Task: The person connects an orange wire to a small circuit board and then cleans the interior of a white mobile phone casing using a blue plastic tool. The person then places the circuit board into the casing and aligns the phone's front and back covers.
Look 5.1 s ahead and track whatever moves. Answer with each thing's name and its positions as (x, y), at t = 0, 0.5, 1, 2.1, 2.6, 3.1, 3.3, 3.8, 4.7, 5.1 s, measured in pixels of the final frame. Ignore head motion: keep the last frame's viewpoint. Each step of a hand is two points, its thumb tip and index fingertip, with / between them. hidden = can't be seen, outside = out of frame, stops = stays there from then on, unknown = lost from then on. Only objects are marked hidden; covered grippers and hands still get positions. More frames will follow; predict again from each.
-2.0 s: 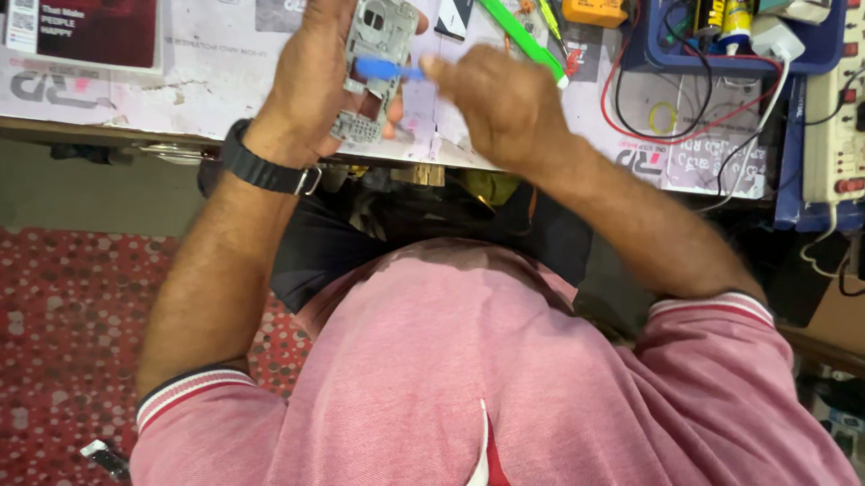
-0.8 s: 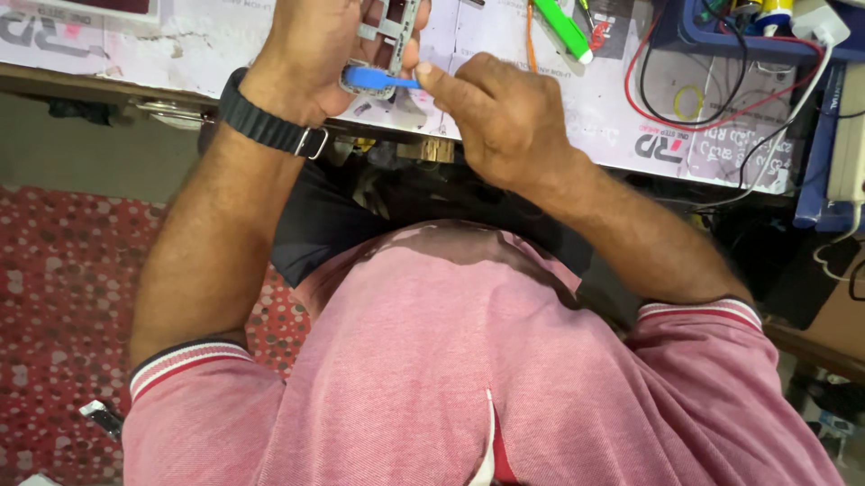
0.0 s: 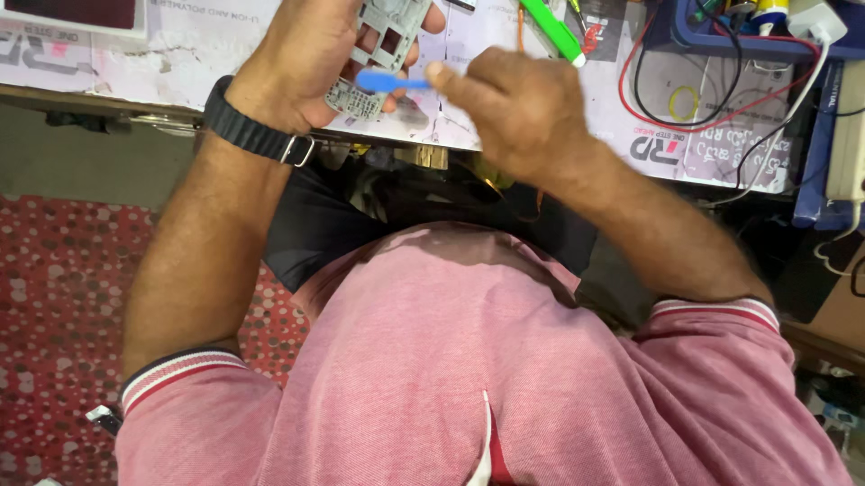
white phone casing frame: (383, 40) (379, 40) (352, 33) (316, 21) (322, 24) (323, 24) (324, 31) (342, 15) (365, 28) (365, 31)
blue plastic brush: (416, 84) (417, 94) (539, 8) (580, 77) stops
phone circuit board with screen: hidden hidden outside outside outside (430, 0) outside outside (364, 25) (367, 29)
left hand: outside/(425, 22) outside/(417, 24) outside/(394, 16) outside outside outside outside outside (338, 46)/outside (341, 46)/outside
right hand: (463, 98)/(428, 74) (470, 90)/(441, 66) (545, 51)/(544, 16) unknown

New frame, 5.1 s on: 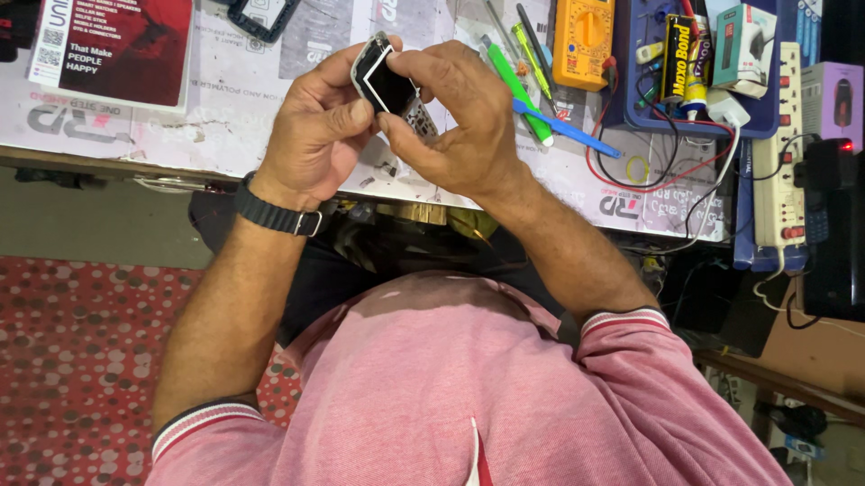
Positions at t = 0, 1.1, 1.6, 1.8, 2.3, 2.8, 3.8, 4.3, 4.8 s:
white phone casing frame: (384, 94) (375, 120) (396, 107) (393, 102) (401, 106) stops
phone circuit board with screen: (399, 97) (379, 123) (398, 112) (395, 106) stops
left hand: (365, 107)/(385, 53) (363, 90)/(386, 75) (390, 78)/(403, 80) (386, 90)/(380, 87) (387, 85)/(359, 58) (386, 90)/(355, 58) (370, 84)/(351, 66) (361, 87)/(359, 49) (377, 112)/(373, 94)
right hand: (389, 117)/(398, 60) (399, 135)/(402, 81) (424, 116)/(429, 73) (419, 113)/(428, 79) (421, 117)/(426, 94) (425, 120)/(427, 99) (344, 79)/(336, 48) outside (397, 87)/(367, 43)

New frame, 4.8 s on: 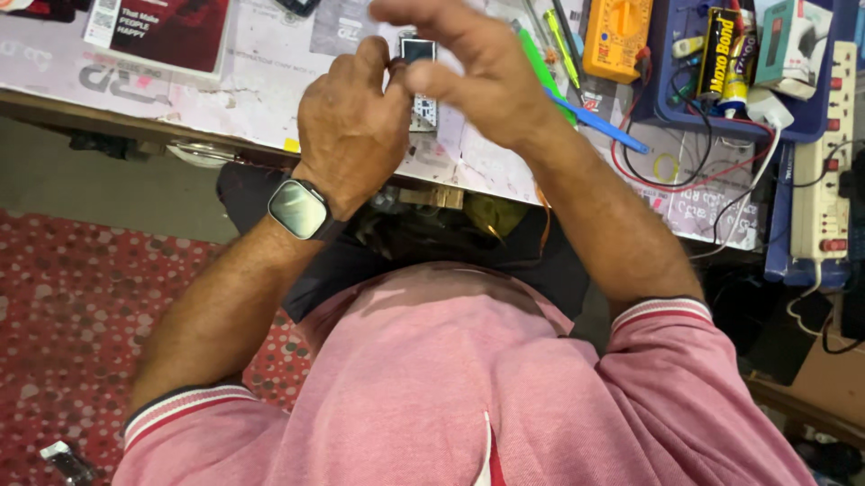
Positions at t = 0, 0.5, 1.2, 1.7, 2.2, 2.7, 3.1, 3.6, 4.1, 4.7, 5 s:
white phone casing frame: (419, 81) (419, 81) (413, 87) (411, 84) (423, 55) (422, 32) (416, 36) (411, 31) (410, 37) (409, 46) (407, 39)
phone circuit board with screen: (419, 81) (419, 81) (412, 89) (411, 87) (423, 61) (421, 40) (418, 44) (411, 35) (410, 42) (409, 52) (408, 43)
left hand: (397, 91)/(395, 71) (410, 110)/(406, 98) (407, 141)/(386, 80) (409, 132)/(380, 46) (421, 70)/(422, 57) (418, 87)/(427, 22) (414, 88)/(418, 28) (408, 62)/(405, 18) (410, 52)/(406, 19) (407, 68)/(404, 38) (403, 61)/(401, 36)
right hand: (419, 62)/(392, 16) (446, 21)/(423, 37) (416, 67)/(432, 60) (412, 66)/(428, 70) (426, 42)/(431, 9) (426, 35)/outside (427, 60)/outside (432, 63)/(434, 34) (426, 69)/(426, 55) (423, 79)/(425, 70) (419, 73)/(420, 60)

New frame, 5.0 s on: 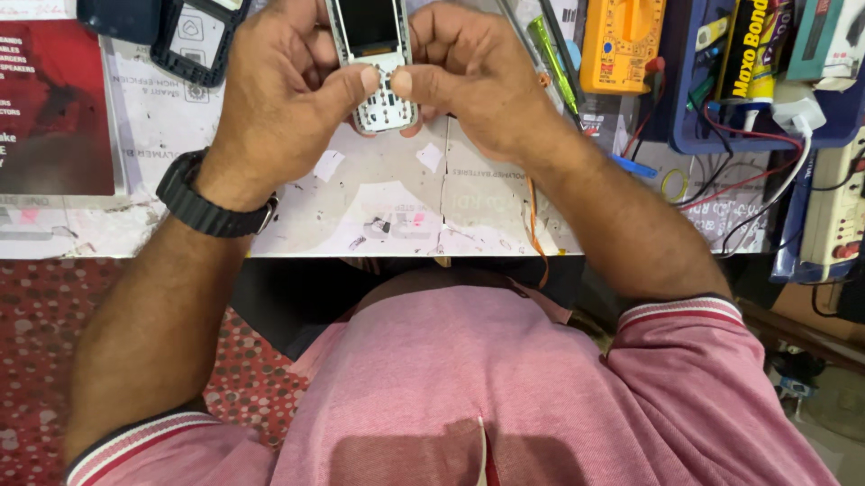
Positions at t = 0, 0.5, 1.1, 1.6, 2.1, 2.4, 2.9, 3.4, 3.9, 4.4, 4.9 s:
white phone casing frame: (374, 49) (374, 39) (374, 43) (374, 40) (368, 26) (377, 37) (369, 69) (369, 78) (375, 89) stops
phone circuit board with screen: (376, 54) (374, 43) (373, 52) (377, 50) (372, 36) (379, 45) (373, 76) (373, 84) (379, 96) (374, 103) (380, 106)
left hand: (372, 73)/(366, 37) (383, 72)/(367, 6) (379, 67)/(371, 42) (375, 74)/(373, 40) (356, 76)/(368, 32) (352, 95)/(378, 38) (367, 60)/(357, 55) (370, 67)/(358, 74) (375, 80)/(362, 81) (369, 59)/(366, 54) (384, 73)/(366, 68)
right hand: (395, 86)/(396, 65) (389, 98)/(392, 70) (395, 83)/(400, 67) (396, 57)/outside (441, 61)/(423, 49) (413, 41)/(407, 10) (390, 66)/(384, 38) (389, 76)/(396, 63) (397, 65)/(383, 47) (398, 63)/(379, 60) (408, 69)/(386, 61)

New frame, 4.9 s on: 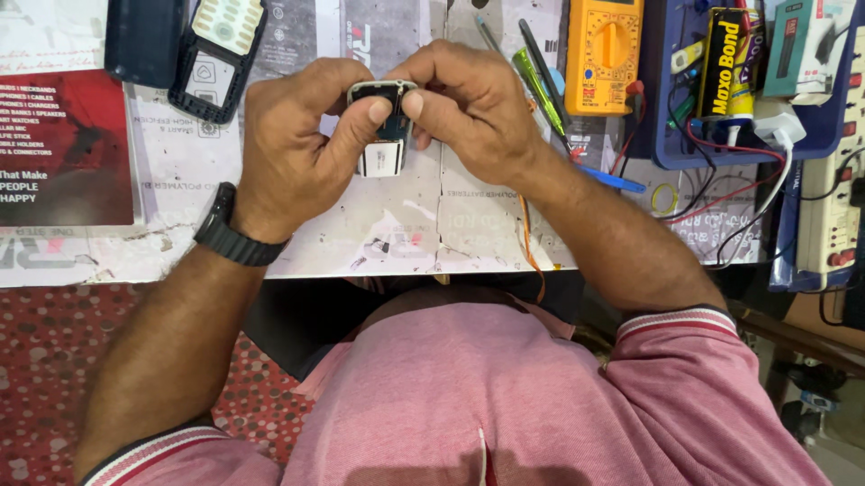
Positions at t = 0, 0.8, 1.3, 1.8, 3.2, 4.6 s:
white phone casing frame: (383, 116) (400, 119) (402, 126) (404, 127) (406, 145) (399, 136)
phone circuit board with screen: (385, 132) (402, 129) (401, 135) (402, 136) hidden (397, 146)
left hand: (388, 104)/(372, 99) (408, 132)/(391, 114) (410, 139)/(395, 116) (410, 140)/(395, 117) (415, 157)/(389, 129) (404, 149)/(383, 124)
right hand: (411, 98)/(390, 91) (419, 133)/(404, 106) (421, 134)/(406, 112) (417, 131)/(406, 112) (417, 148)/(410, 123) (405, 148)/(398, 110)

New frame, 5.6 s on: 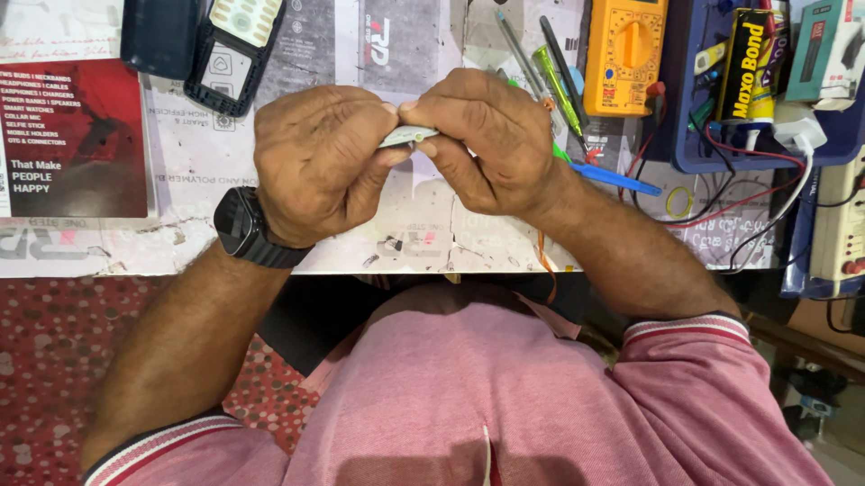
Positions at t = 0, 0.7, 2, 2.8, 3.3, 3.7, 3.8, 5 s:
white phone casing frame: (407, 136) (411, 142) (397, 95) (371, 73) (375, 75) (379, 87) (380, 87) (365, 65)
phone circuit board with screen: hidden hidden (399, 105) (375, 82) (379, 83) (380, 99) (381, 98) (369, 69)
left hand: (413, 147)/(391, 118) (420, 148)/(394, 119) (385, 83)/(382, 68) (361, 56)/(375, 55) (340, 44)/(377, 59) (322, 37)/(390, 70) (327, 37)/(396, 63) (373, 74)/(362, 37)
right hand: (417, 139)/(414, 104) (418, 143)/(416, 110) (414, 99)/(406, 81) (404, 154)/(404, 104) (408, 155)/(402, 113) (415, 92)/(415, 50) (410, 83)/(422, 30) (402, 102)/(406, 106)

